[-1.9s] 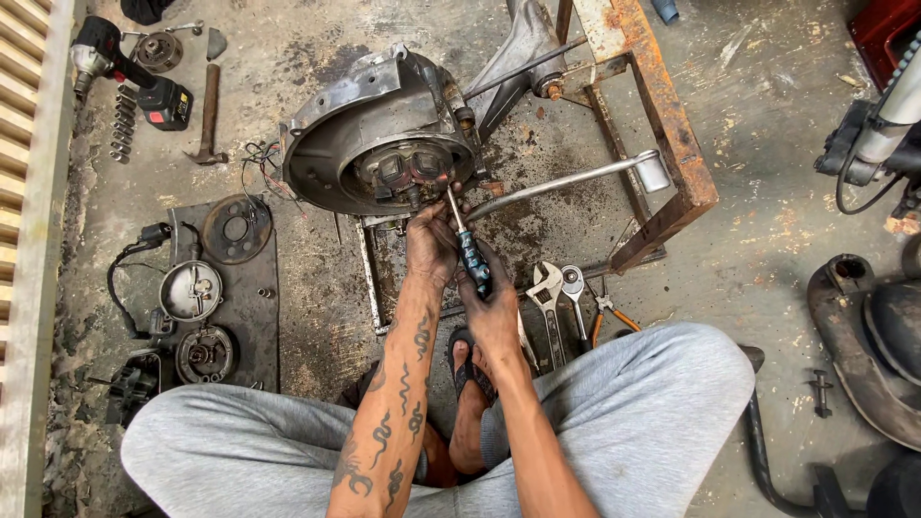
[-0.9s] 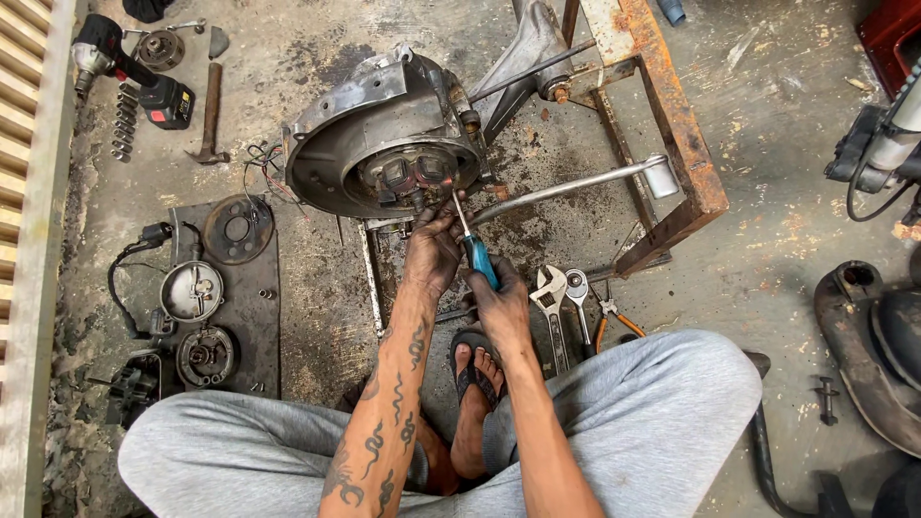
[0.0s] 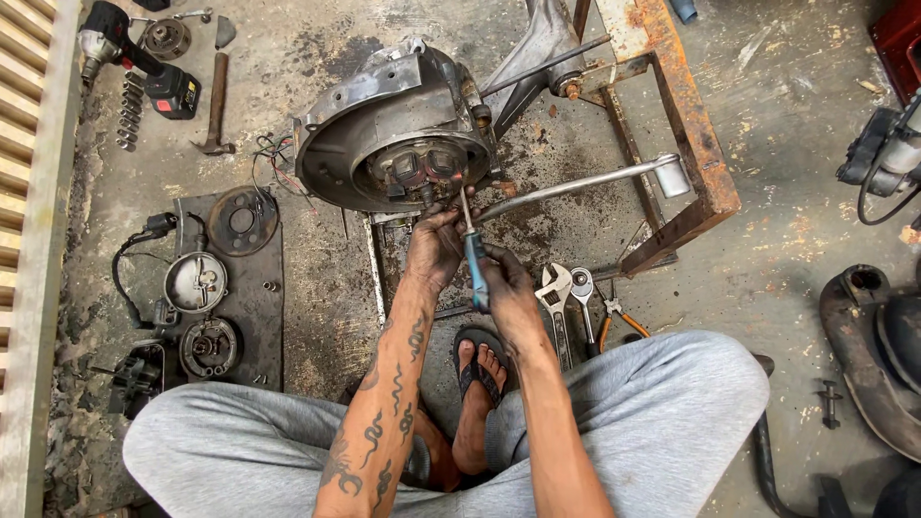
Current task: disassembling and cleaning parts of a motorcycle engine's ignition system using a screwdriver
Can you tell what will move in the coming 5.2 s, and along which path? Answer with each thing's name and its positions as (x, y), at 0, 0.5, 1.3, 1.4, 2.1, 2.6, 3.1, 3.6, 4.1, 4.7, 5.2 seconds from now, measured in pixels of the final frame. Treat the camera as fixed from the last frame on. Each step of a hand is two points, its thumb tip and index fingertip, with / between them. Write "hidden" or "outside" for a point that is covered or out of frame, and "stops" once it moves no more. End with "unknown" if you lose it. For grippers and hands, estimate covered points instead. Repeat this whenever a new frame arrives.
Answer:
blue-handled screwdriver: (472, 248) (470, 244) (503, 245) (505, 245) (485, 241) (480, 239) (478, 240) (478, 245) stops
left hand: (459, 215)/(452, 197) (458, 203)/(459, 195) (466, 176)/(458, 180) (465, 173)/(456, 179) (460, 193)/(452, 199) (460, 191)/(446, 202) (459, 193)/(450, 202) (459, 192)/(454, 199) (456, 193)/(456, 197) (459, 192)/(453, 196) (459, 192)/(449, 201)
right hand: (483, 262)/(478, 253) (472, 257)/(480, 239) (491, 263)/(503, 247) (494, 262)/(505, 246) (486, 254)/(487, 237) (483, 251)/(485, 236) (482, 250)/(476, 244) (486, 246)/(472, 255) stops

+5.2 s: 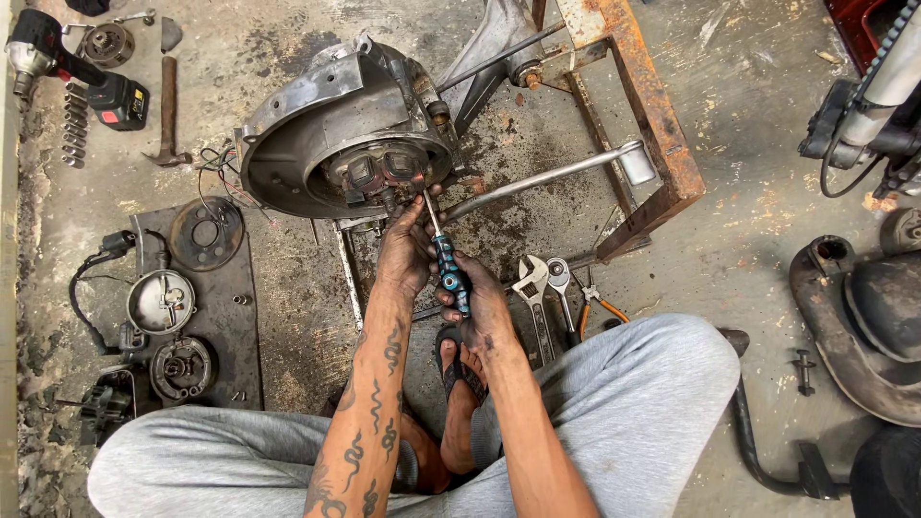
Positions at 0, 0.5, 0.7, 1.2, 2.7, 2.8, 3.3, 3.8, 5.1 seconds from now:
left hand: (424, 195)/(414, 204) (429, 201)/(422, 204) (426, 199)/(425, 196) (431, 205)/(436, 198) (428, 200)/(432, 200) (430, 198)/(435, 198) (425, 198)/(419, 200) (427, 186)/(425, 194) (421, 235)/(424, 190)
right hand: (453, 252)/(435, 258) (441, 262)/(451, 244) (453, 255)/(454, 248) (446, 276)/(447, 275) (432, 286)/(458, 243) (442, 279)/(457, 254) (443, 285)/(458, 258) (466, 282)/(473, 258) (471, 271)/(472, 242)

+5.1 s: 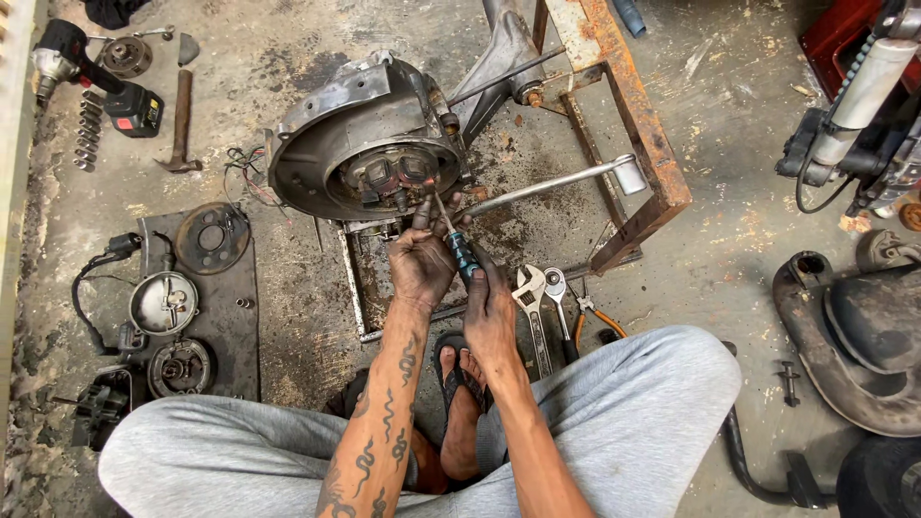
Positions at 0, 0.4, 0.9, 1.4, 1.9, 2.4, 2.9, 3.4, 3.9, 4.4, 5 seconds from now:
blue-handled screwdriver: (458, 245) (453, 244) (463, 244) (465, 248) (438, 278) (289, 338) (272, 410) (278, 407) (286, 387) stops
dirty maroon rag: hidden hidden hidden hidden hidden hidden hidden hidden (324, 436) (268, 352) (305, 314)
left hand: (427, 234)/(431, 192) (425, 233)/(430, 192) (434, 228)/(434, 193) (432, 206)/(432, 200) (394, 235)/(405, 233) (231, 349)/(244, 345) (243, 423)/(238, 423) (249, 436)/(249, 434) (263, 433)/(270, 435) (256, 339)/(270, 337) (292, 310)/(296, 310)
right hand: (475, 266)/(476, 240) (464, 267)/(468, 260) (467, 266)/(478, 253) (468, 271)/(477, 257) (452, 297)/(454, 288) (292, 357)/(310, 344) (271, 422)/(280, 405) (295, 416)/(294, 398) (341, 426)/(337, 418) (262, 362)/(269, 336) (291, 321)/(328, 284)

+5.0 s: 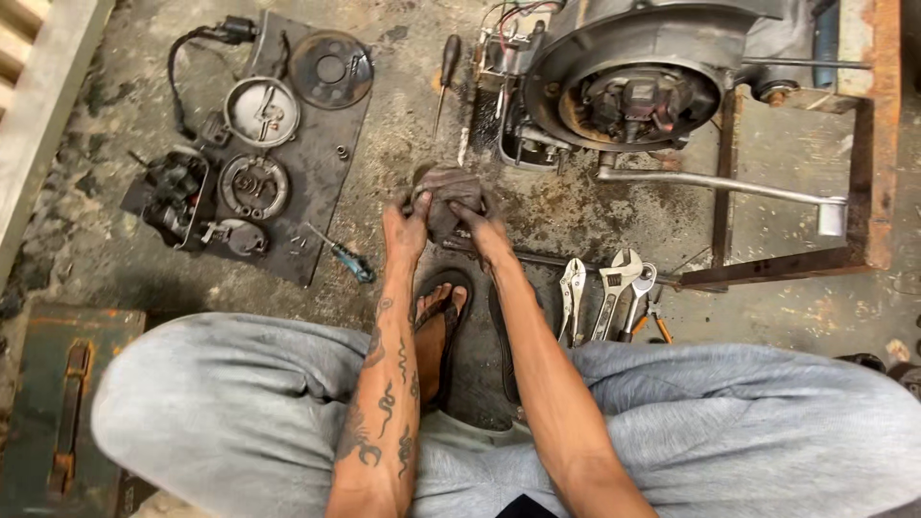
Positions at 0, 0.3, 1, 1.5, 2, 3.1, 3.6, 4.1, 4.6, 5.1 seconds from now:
round ignition stator plate with coils and wires: (640, 101) (640, 101) (640, 101) (640, 105) (637, 141) (592, 222) (598, 224) (579, 237) (522, 272) (490, 280)
dirty maroon rag: (446, 199) (433, 182) (446, 179) stops
left hand: (423, 188)/(418, 190) (464, 210)/(453, 200) (603, 113)/(592, 96) (620, 104)/(593, 96) (619, 131)/(611, 115) (592, 147)/(597, 167) (599, 104)/(612, 121) (594, 137)/(599, 149) (541, 213)/(531, 219) (482, 226)/(466, 233)
right hand: (440, 200)/(472, 181) (467, 228)/(479, 218) (687, 129)/(685, 132) (672, 132)/(685, 119) (651, 174)/(667, 154) (592, 245)/(597, 234) (598, 243)/(601, 235) (577, 251)/(578, 248) (527, 274)/(548, 278) (493, 276)/(511, 278)

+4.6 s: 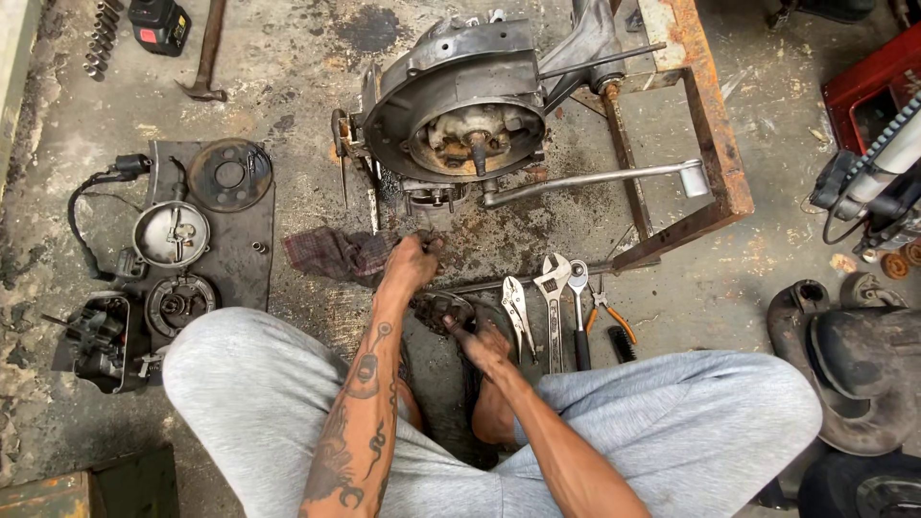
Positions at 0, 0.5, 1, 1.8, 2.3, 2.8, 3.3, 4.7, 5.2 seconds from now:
round ignition stator plate with coils and wires: (443, 311) (423, 325) (421, 321) (429, 320) stops
left hand: (442, 251)/(438, 258) (399, 277)/(390, 287) (383, 282)/(377, 292) (405, 258)/(398, 268) (429, 216)/(438, 206) (453, 214)/(448, 188) (455, 232)/(452, 180) (503, 222)/(466, 156) (493, 228)/(484, 194)
right hand: (444, 314)/(473, 307) (421, 323)/(445, 317) (440, 291)/(438, 289) (452, 226)/(458, 198) (450, 214)/(457, 170) (479, 209)/(488, 170) (503, 217)/(503, 167) (497, 240)/(498, 190) (495, 234)/(503, 192)

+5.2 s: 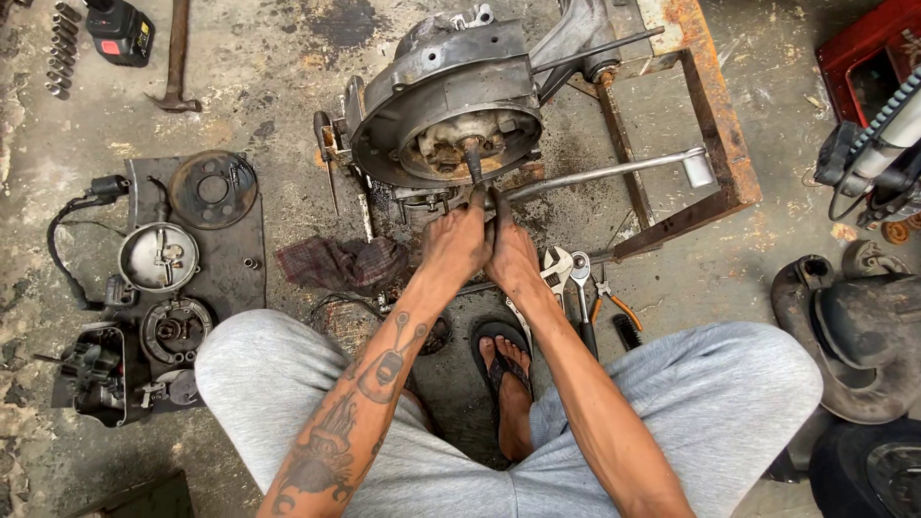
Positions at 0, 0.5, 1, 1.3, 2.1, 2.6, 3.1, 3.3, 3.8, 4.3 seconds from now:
dirty maroon rag: (340, 263) (340, 263) (340, 263) (340, 263) (340, 263) (322, 267) (405, 296) (404, 274) (422, 229) (410, 236)
left hand: (481, 237)/(469, 201) (411, 244)/(407, 234) (429, 280)/(427, 265) (430, 262)/(432, 243) (442, 246)/(433, 235) (392, 271)/(386, 241) (411, 265)/(409, 246) (391, 247)/(402, 231) (373, 218)/(381, 208) (400, 221)/(404, 205)
right hand: (483, 244)/(488, 198) (442, 246)/(436, 184) (453, 279)/(452, 255) (457, 265)/(456, 241) (483, 240)/(470, 194) (453, 292)/(466, 269) (411, 252)/(414, 230) (398, 238)/(415, 206) (445, 233)/(456, 220) (423, 244)/(422, 200)

